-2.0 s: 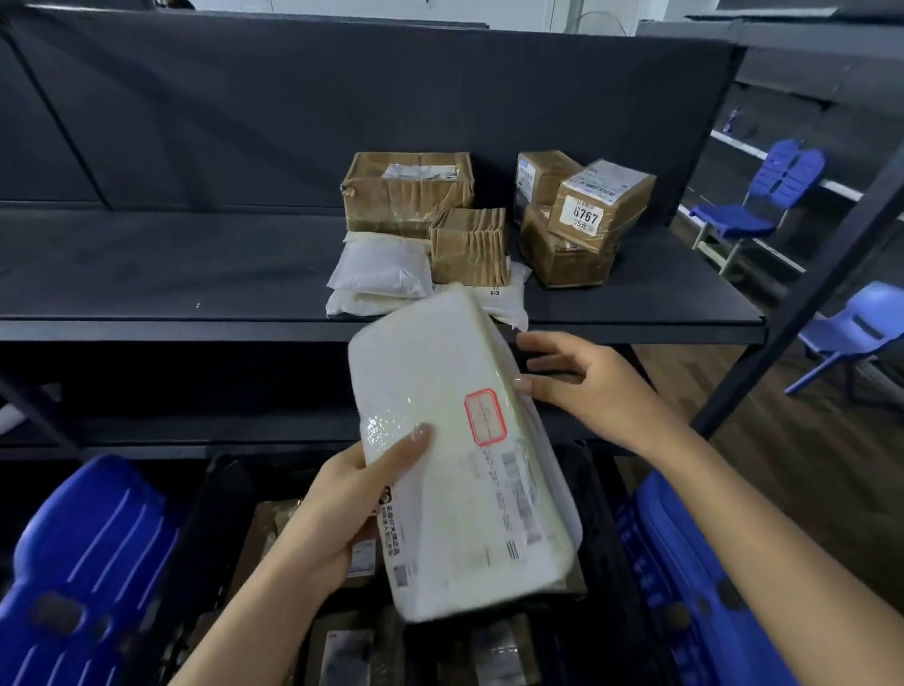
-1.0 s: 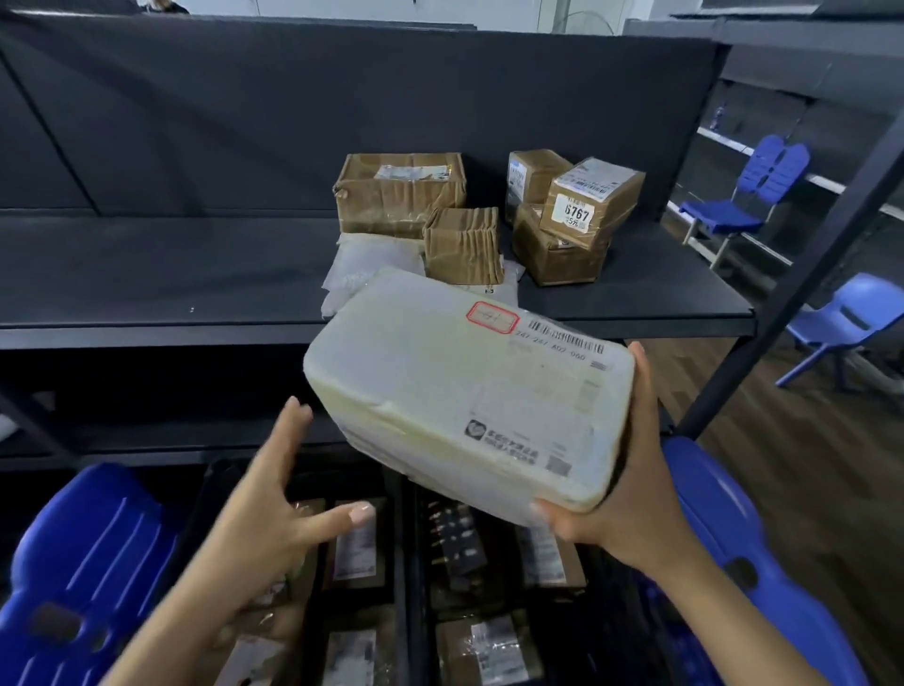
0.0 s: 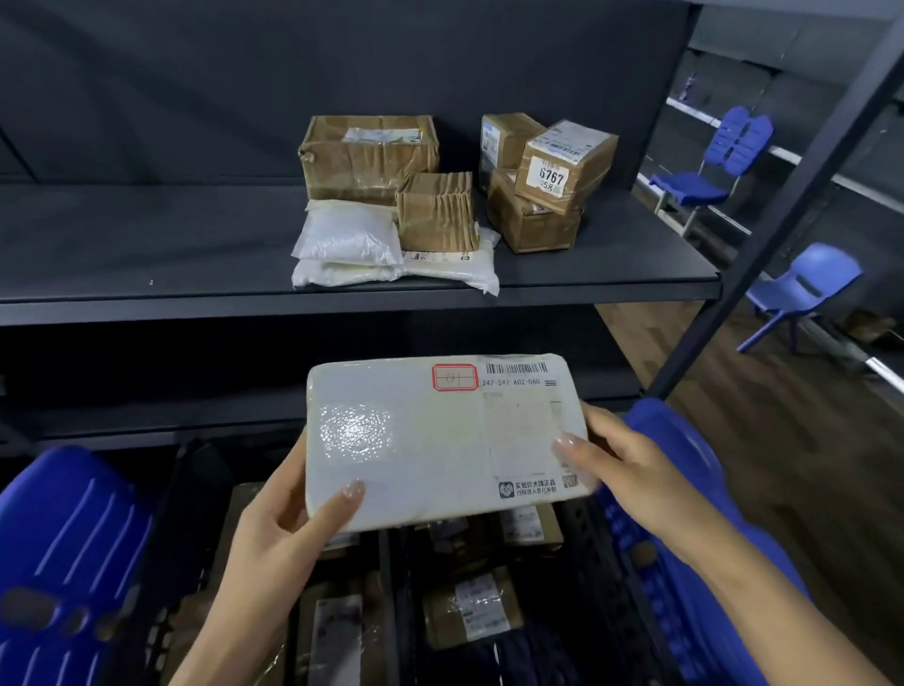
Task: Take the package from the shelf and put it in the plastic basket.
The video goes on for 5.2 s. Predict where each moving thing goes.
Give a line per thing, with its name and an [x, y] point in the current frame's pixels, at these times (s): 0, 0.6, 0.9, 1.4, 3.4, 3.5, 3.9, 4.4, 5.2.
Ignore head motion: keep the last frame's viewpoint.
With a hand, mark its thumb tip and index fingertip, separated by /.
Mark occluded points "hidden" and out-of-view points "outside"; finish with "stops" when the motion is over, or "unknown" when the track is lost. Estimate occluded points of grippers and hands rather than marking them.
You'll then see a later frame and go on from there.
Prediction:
white foam box with red stamp: [446, 440] [555, 543] [572, 606] [536, 663] [519, 674] [523, 678] [592, 658] [592, 658] hidden
left hand: [359, 495]/[343, 426] [451, 537]/[442, 525] [474, 595]/[470, 607] [467, 667]/outside outside/[469, 656] outside/[468, 648] [480, 481]/[462, 429] [509, 326]/[485, 266] [540, 198]/[547, 126]
right hand: [559, 438]/[544, 398] [610, 503]/[601, 486] [608, 570]/[598, 557] [582, 647]/[578, 645] unknown

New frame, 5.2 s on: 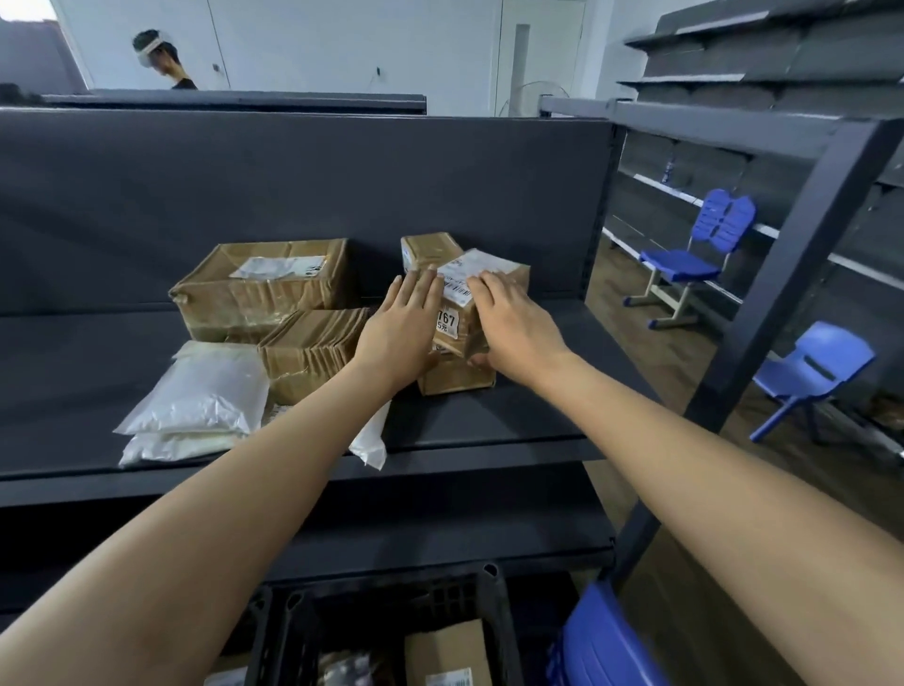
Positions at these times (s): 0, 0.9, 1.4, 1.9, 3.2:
cardboard box with 6767 sticker: [470, 297] [419, 381] [339, 565] outside [328, 585]
left hand: [437, 344]/[435, 267] [369, 365]/[405, 403] [301, 560]/[329, 527] [312, 602]/[345, 503] [310, 655]/[294, 602]
right hand: [471, 359]/[475, 273] [466, 456]/[452, 355] [383, 583]/[387, 415] outside/[362, 533] outside/[410, 518]

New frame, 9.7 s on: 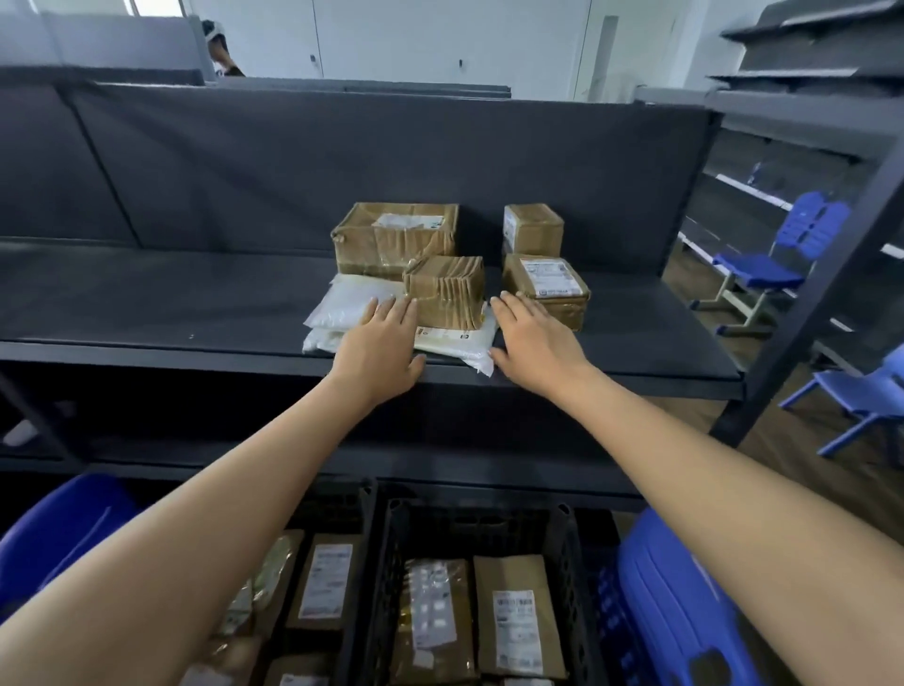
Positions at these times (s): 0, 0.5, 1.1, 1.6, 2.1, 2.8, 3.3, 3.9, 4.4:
crinkled taped cardboard box: [445, 293] [442, 289] [449, 286] [464, 301] [440, 305] [444, 333] [448, 396] [454, 508] [438, 561]
left hand: [423, 347]/[412, 287] [424, 312]/[420, 248] [430, 307]/[435, 252] [431, 340]/[445, 262] [414, 324]/[428, 322] [422, 364]/[416, 337] [430, 425]/[420, 406] [431, 521]/[430, 507] [418, 567]/[418, 571]
right hand: [488, 343]/[496, 288] [468, 309]/[459, 254] [472, 304]/[458, 252] [480, 339]/[481, 245] [467, 342]/[480, 307] [467, 372]/[458, 352] [479, 427]/[486, 396] [474, 527]/[485, 505] [452, 568]/[455, 561]

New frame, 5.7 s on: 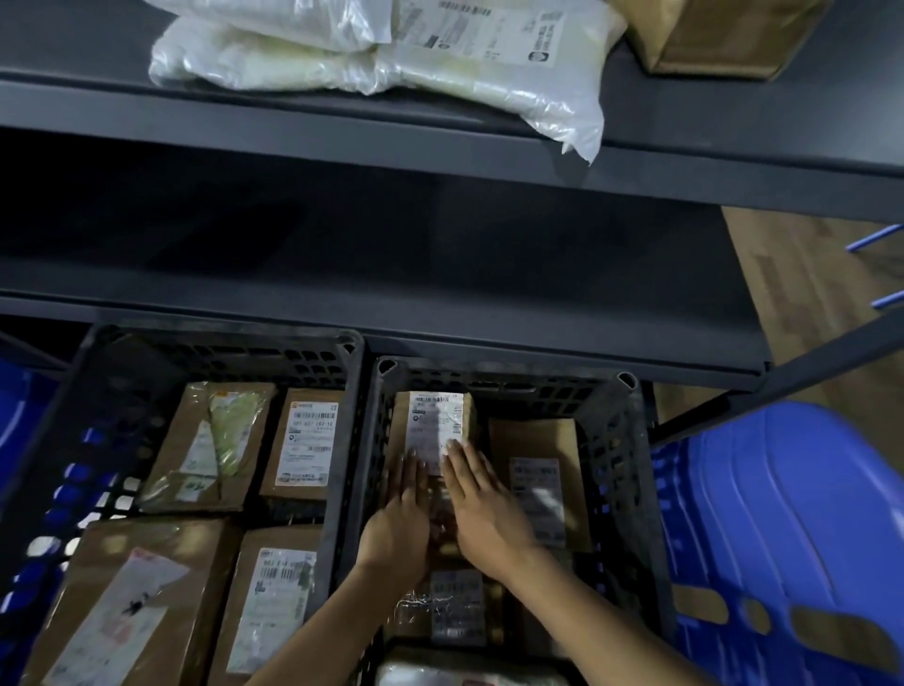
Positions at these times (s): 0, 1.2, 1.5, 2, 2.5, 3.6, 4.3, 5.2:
cardboard box with red-logo label: [720, 34] [720, 34] [720, 34] outside outside outside [79, 287] [238, 441]
left hand: [436, 527]/[415, 453] [654, 187]/outside [750, 46]/outside [732, 17]/outside outside outside/[605, 58] outside [189, 480]/[169, 466]
right hand: [459, 499]/[448, 447] [741, 206]/[790, 73] [836, 35]/outside [772, 40]/outside [785, 8]/outside outside [28, 412]/[24, 325] [236, 486]/[269, 435]

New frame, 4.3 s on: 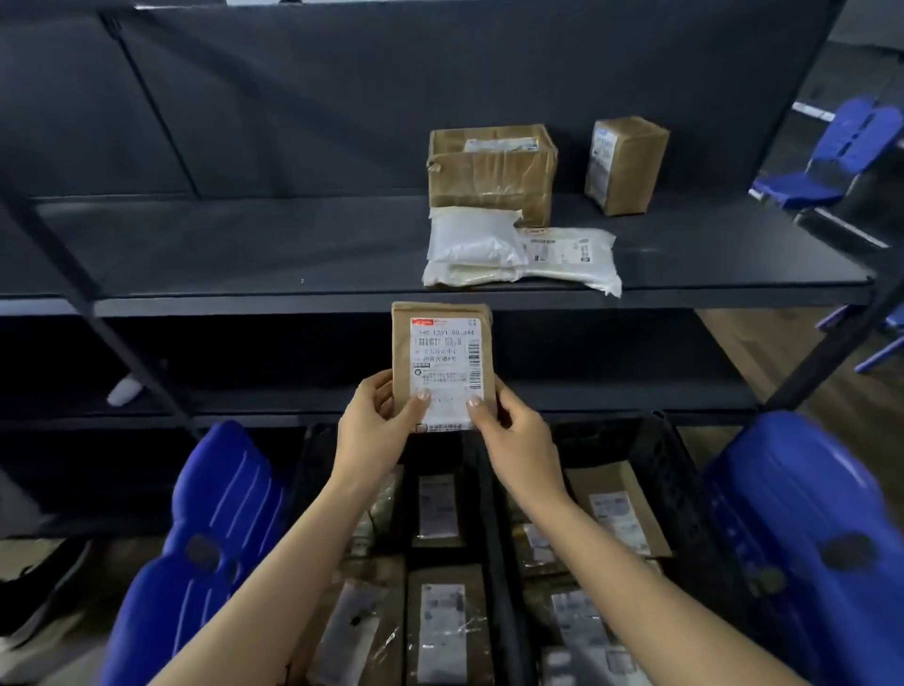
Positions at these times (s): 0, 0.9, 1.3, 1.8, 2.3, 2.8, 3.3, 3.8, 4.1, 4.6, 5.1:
cardboard box with red-logo label: [444, 366] [436, 472] [433, 473] [435, 482] [443, 487] [441, 480] stops
left hand: [424, 390]/[395, 370] [423, 491]/[413, 483] [420, 489]/[407, 478] [420, 498]/[415, 492] [429, 497]/[415, 489] [423, 501]/[414, 468] [423, 527]/[428, 492] [430, 466]/[421, 422] [446, 361]/[435, 311] [478, 257]/[473, 205] [459, 249]/[470, 210]
right hand: [470, 398]/[471, 369] [453, 491]/[460, 464] [448, 490]/[456, 468] [449, 496]/[457, 481] [459, 494]/[473, 477] [452, 512]/[451, 466] [461, 522]/[447, 480] [458, 477]/[455, 427] [477, 369]/[480, 324] [496, 262]/[497, 217] [503, 250]/[491, 214]

